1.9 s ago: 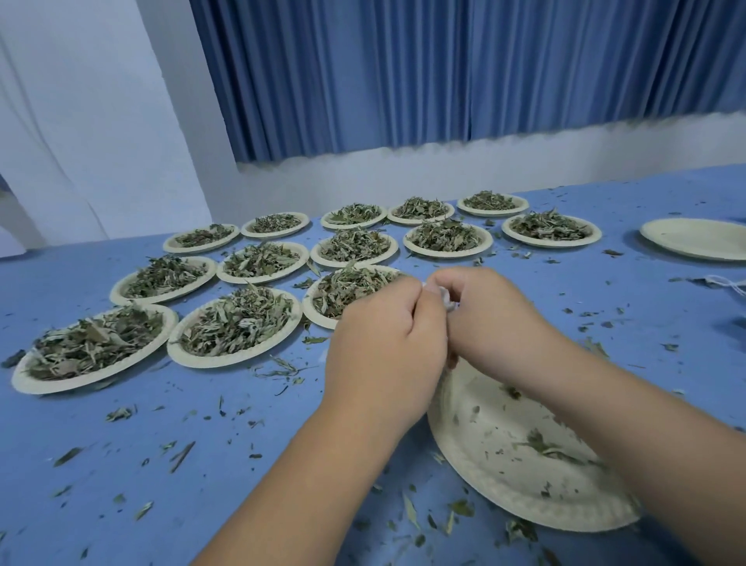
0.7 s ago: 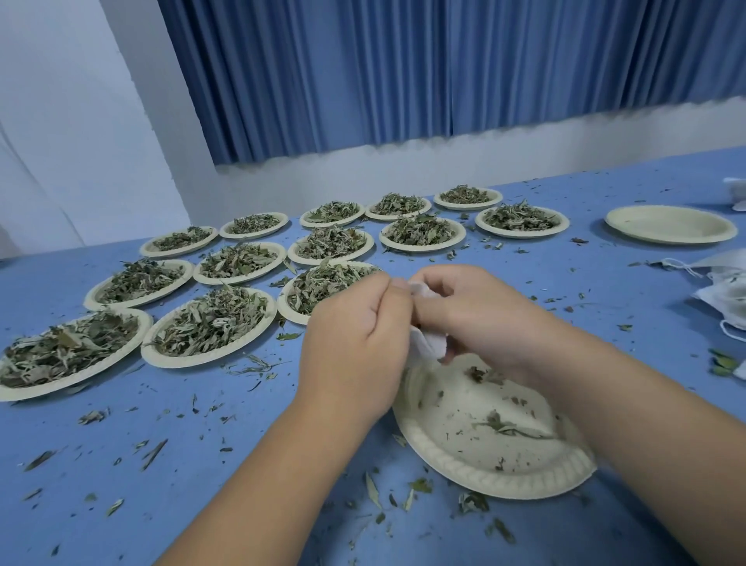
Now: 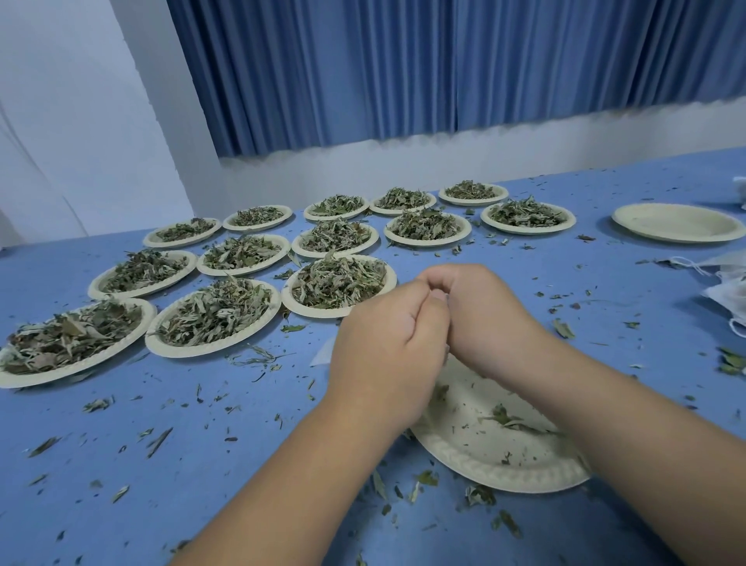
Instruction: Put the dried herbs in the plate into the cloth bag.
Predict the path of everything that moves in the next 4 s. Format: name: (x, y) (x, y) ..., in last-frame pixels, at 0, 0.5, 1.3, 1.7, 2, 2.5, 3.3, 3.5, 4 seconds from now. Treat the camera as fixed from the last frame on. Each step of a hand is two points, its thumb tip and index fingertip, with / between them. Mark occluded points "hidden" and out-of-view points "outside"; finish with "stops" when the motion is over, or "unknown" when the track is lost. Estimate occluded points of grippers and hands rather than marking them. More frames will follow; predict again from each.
white cloth bag: (325, 352) (434, 320) (440, 321) (440, 322) (441, 322) (438, 317) (453, 329) (448, 324) (428, 309)
pinch of dried herb scraps: (509, 419) (509, 419) (509, 419) (509, 412) (495, 417) (494, 415) (451, 301) (443, 301) hidden
left hand: (439, 292)/(454, 338) (409, 278)/(388, 325) (411, 276)/(388, 328) (408, 276)/(391, 327) (409, 277)/(392, 329) (408, 276)/(386, 327) (434, 289)/(406, 336) (432, 285)/(401, 335) (411, 269)/(396, 323)
right hand: (436, 309)/(417, 321) (429, 308)/(427, 299) (515, 441)/(461, 384) (509, 431)/(470, 397) (492, 425)/(472, 416) (499, 409)/(486, 418) (453, 287)/(439, 303) (429, 279)/(422, 290) (418, 294)/(397, 298)

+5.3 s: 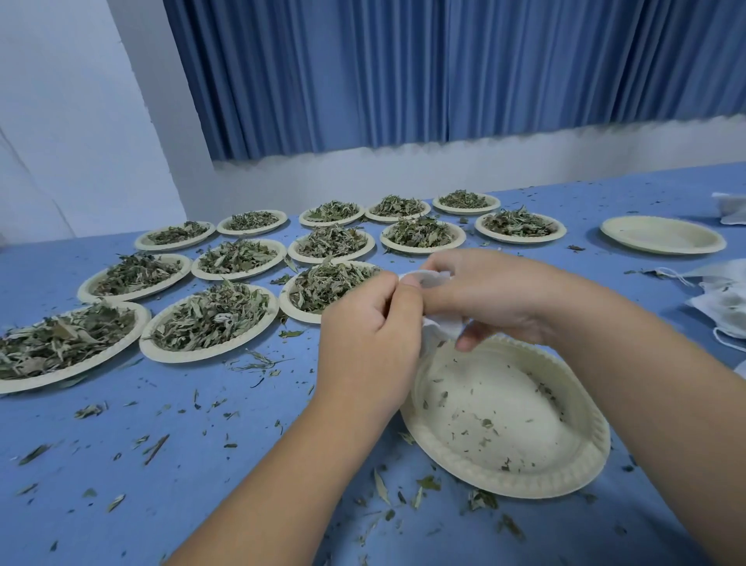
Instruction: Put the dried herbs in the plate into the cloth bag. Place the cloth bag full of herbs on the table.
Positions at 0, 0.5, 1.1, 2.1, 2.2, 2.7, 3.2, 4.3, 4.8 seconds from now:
white cloth bag: (434, 317) (433, 333) (429, 333) (583, 239) (646, 221) outside outside outside outside
paper plate with herb crumbs: (505, 417) (505, 417) (505, 417) (505, 417) (505, 417) (505, 417) (505, 417) (493, 410) (543, 346)
left hand: (411, 276)/(395, 322) (417, 278)/(406, 330) (415, 280)/(391, 329) (560, 213)/(578, 226) (615, 214)/(629, 217) (680, 299)/(658, 309) (680, 305)/(655, 313) (452, 335)/(426, 345) (467, 330)/(468, 337)
right hand: (399, 309)/(409, 303) (424, 310)/(411, 319) (417, 314)/(410, 321) (569, 269)/(579, 226) (630, 245)/(644, 223) outside outside (600, 290)/(592, 303) (692, 251)/(675, 259)

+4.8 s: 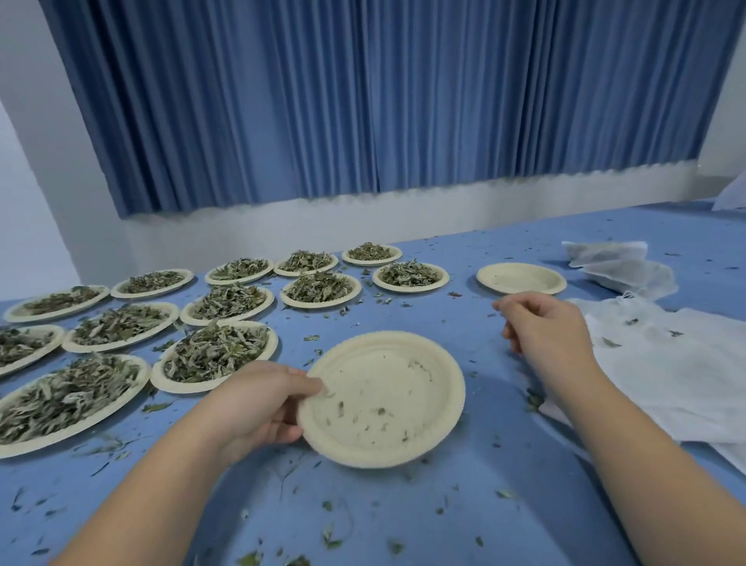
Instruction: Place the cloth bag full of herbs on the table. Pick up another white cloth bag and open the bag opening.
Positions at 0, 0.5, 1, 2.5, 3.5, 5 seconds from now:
paper plate with herb crumbs: (381, 398) (479, 279) (506, 272) (522, 274) stops
white cloth bag: hidden hidden hidden hidden (460, 304) (434, 350)
paper plate of dried herbs: (216, 355) (216, 355) (216, 355) (216, 355) (216, 355) (267, 388)
left hand: (323, 388)/(325, 395) (450, 304)/(454, 303) (500, 291)/(499, 293) (452, 307)/(463, 306) (213, 359)/(230, 356) (196, 421)/(205, 425)
right hand: (503, 302)/(491, 309) (589, 305)/(591, 303) (567, 301)/(567, 297) (607, 297)/(591, 293) (459, 276)/(452, 280) (442, 311)/(449, 311)

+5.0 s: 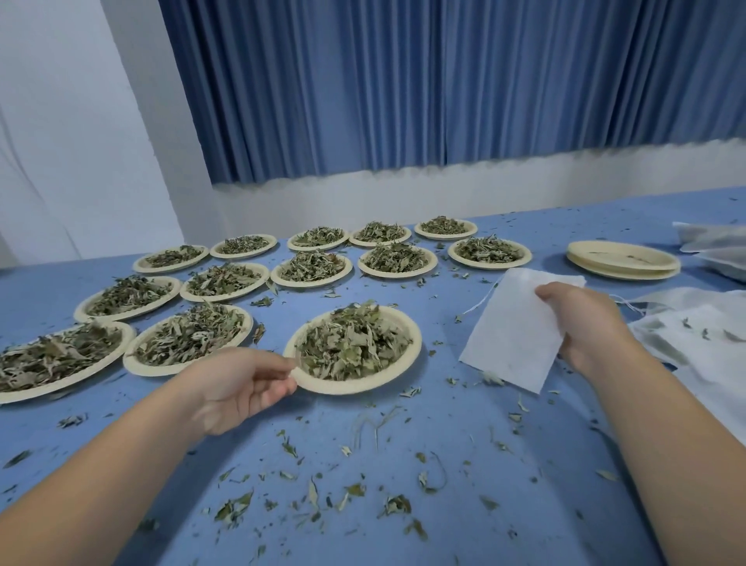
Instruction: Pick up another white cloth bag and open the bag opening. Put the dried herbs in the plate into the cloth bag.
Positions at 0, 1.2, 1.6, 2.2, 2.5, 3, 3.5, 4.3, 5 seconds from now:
white cloth bag: (521, 328) (493, 277) (365, 305) (364, 316) (377, 312) (363, 318) (357, 306) (364, 309) (355, 329)
paper plate of dried herbs: (353, 348) (418, 444) stops
left hand: (300, 368)/(306, 373) (335, 303)/(342, 300) (342, 306)/(311, 255) (343, 314)/(340, 337) (367, 324)/(357, 340) (338, 309)/(353, 323) (337, 311)/(344, 311) (330, 307)/(337, 287) (333, 314)/(344, 312)
right hand: (534, 289)/(541, 289) (510, 252)/(508, 250) (367, 306)/(356, 309) (361, 302)/(372, 288) (388, 304)/(382, 269) (382, 307)/(370, 270) (368, 302)/(365, 269) (385, 323)/(378, 292) (403, 362)/(409, 357)

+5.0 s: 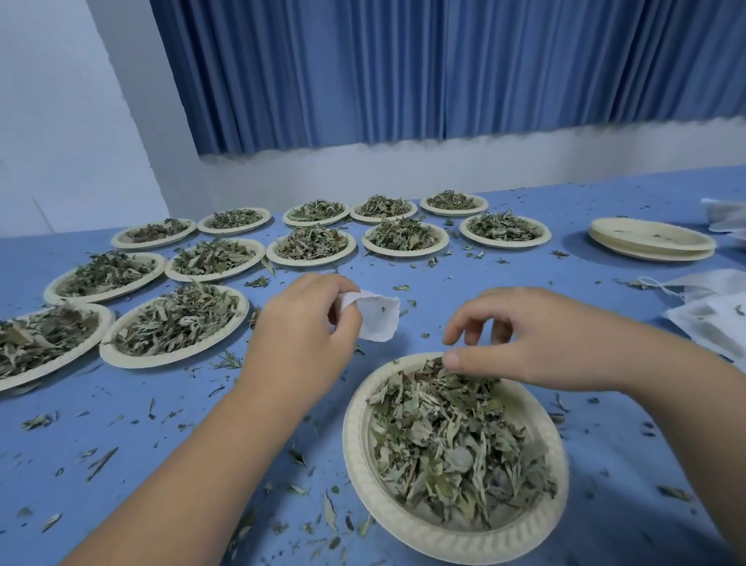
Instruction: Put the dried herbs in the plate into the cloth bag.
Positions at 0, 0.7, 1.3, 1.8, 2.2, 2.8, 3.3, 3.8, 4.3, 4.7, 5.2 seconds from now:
white cloth bag: (372, 315) (386, 338) (381, 336) (389, 333) (403, 333) (411, 331) (401, 342) (401, 341) (388, 323) (401, 332) (404, 338)
handful of dried herbs: hidden (438, 432) (447, 420) (447, 355) (431, 337) (428, 337) (421, 341) (415, 346) (415, 330) (424, 329) (430, 336)
left hand: (345, 298)/(358, 296) (370, 309)/(369, 326) (366, 310)/(369, 315) (370, 310)/(376, 312) (385, 310)/(399, 316) (408, 314)/(428, 321) (400, 308)/(423, 316) (398, 312)/(421, 324) (375, 305)/(388, 308) (398, 305)/(421, 313) (405, 311)/(424, 316)
right hand: (437, 358)/(438, 350) (406, 494)/(379, 406) (413, 453)/(399, 429) (436, 361)/(431, 343) (413, 340)/(416, 338) (410, 342)/(418, 328) (417, 329)/(406, 320) (407, 331)/(397, 328) (402, 381)/(427, 326) (414, 341)/(414, 332) (417, 347)/(413, 336)

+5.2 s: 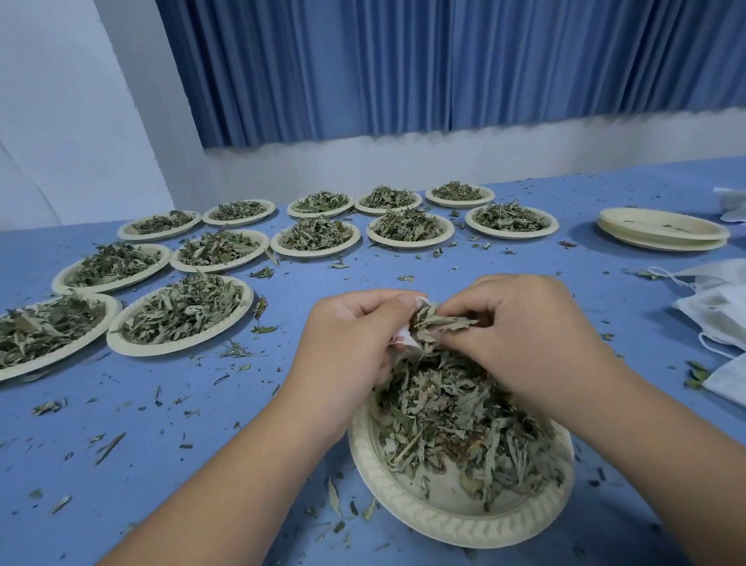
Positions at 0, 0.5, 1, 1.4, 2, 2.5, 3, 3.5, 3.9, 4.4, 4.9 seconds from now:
white cloth bag: (409, 326) (407, 323) (407, 321) (406, 318) (412, 327) (406, 322) (399, 302) (380, 314) (371, 305) (368, 300) (380, 306)
handful of dried herbs: (435, 323) (420, 322) (426, 321) (417, 318) hidden hidden (400, 298) (383, 297) (369, 296) hidden hidden
left hand: (410, 299)/(429, 303) (408, 297)/(424, 301) (405, 292)/(423, 292) (403, 293)/(422, 296) (412, 297)/(434, 299) (404, 295)/(424, 298) (376, 271)/(400, 272) (373, 275)/(397, 282) (353, 270)/(376, 275) (347, 266)/(377, 275) (357, 273)/(382, 282)
right hand: (422, 335)/(418, 323) (419, 320)/(417, 329) (427, 332)/(414, 322) (401, 340)/(395, 326) (415, 327)/(406, 334) (410, 319)/(397, 315) (406, 291)/(403, 254) (384, 301)/(377, 298) (368, 300)/(364, 293) (355, 293)/(352, 291) (364, 295)/(365, 295)

